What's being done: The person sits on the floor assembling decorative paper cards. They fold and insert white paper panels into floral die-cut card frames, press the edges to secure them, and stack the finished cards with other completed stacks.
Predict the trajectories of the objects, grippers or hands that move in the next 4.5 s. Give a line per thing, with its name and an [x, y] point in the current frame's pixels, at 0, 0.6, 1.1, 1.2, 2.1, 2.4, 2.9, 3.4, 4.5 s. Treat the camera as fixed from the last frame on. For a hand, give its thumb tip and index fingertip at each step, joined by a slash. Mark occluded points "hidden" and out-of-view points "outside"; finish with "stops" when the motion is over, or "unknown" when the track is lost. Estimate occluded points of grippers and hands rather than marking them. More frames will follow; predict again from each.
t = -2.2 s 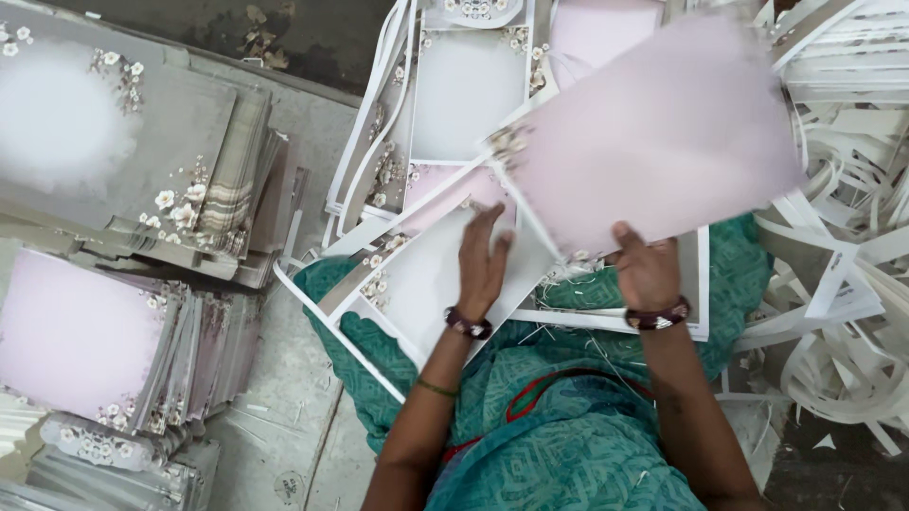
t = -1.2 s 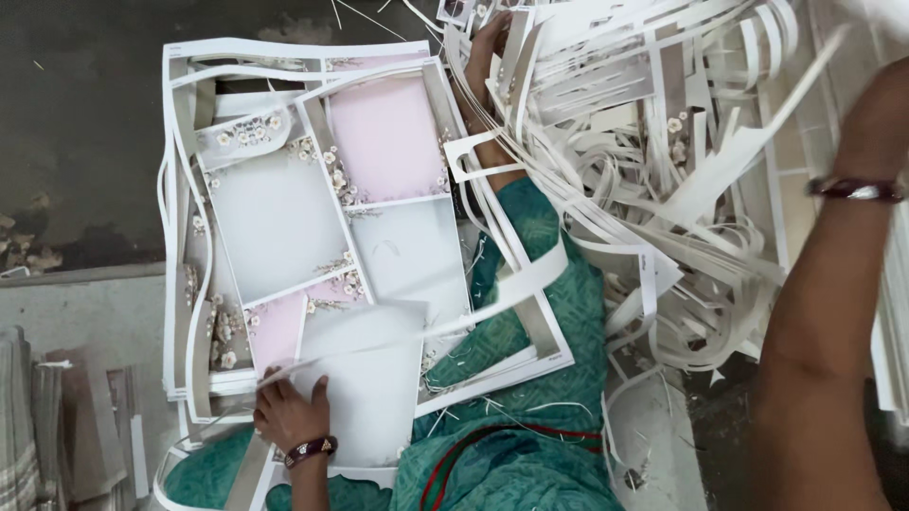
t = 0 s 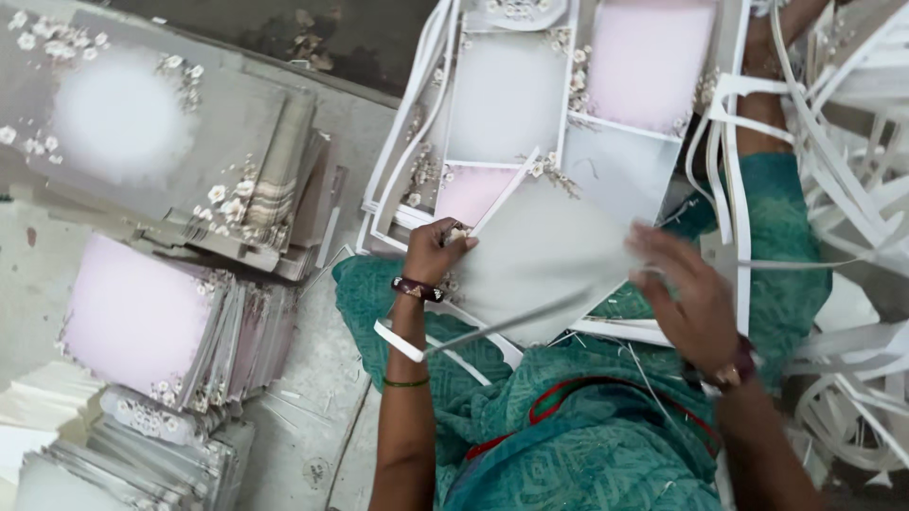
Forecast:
grey floral card: [540, 260] [639, 226] outside outside [626, 241] [621, 249] [518, 201] [513, 210] [504, 209]
white paper border offcut: [433, 345] [472, 355] [498, 367] [570, 391] hidden hidden hidden hidden hidden
left hand: [477, 239]/[471, 235] [447, 180]/[450, 180] [487, 219]/[474, 197] [531, 235]/[518, 191] [471, 228]/[389, 177] [491, 250]/[501, 186] [472, 215]/[461, 189] [471, 230]/[460, 205] [448, 236]/[446, 221]
right hand: [635, 276]/[632, 246] [731, 211]/[741, 213] outside outside [733, 178]/[737, 144] [693, 190]/[663, 173] [656, 120]/[654, 97] [622, 152]/[610, 154] [609, 174]/[598, 169]

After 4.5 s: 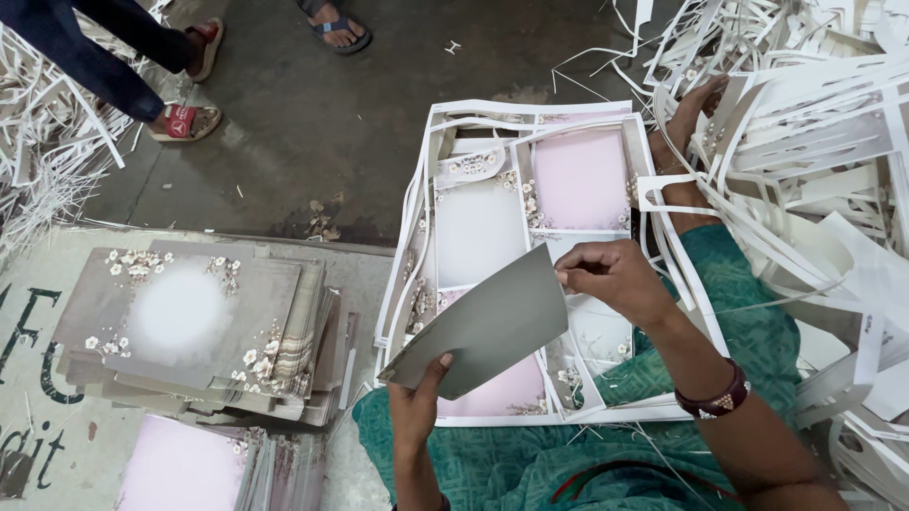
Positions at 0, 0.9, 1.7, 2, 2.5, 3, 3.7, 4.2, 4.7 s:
grey floral card: [486, 324] [469, 326] [475, 329] [485, 330] [457, 332] [473, 335] [449, 319] [466, 308] [468, 292]
left hand: [444, 357]/[442, 344] [426, 358]/[424, 347] [432, 363]/[432, 351] [439, 364]/[441, 346] [417, 367]/[413, 356] [431, 367]/[430, 355] [409, 357]/[391, 341] [492, 369]/[483, 333] [507, 353]/[486, 331]
right hand: [561, 276]/[552, 274] [577, 261]/[573, 264] [557, 289]/[550, 289] [565, 288]/[560, 292] [559, 287]/[546, 283] [556, 301]/[551, 297] [551, 308]/[542, 299] [535, 319]/[531, 325] [554, 331]/[545, 330]

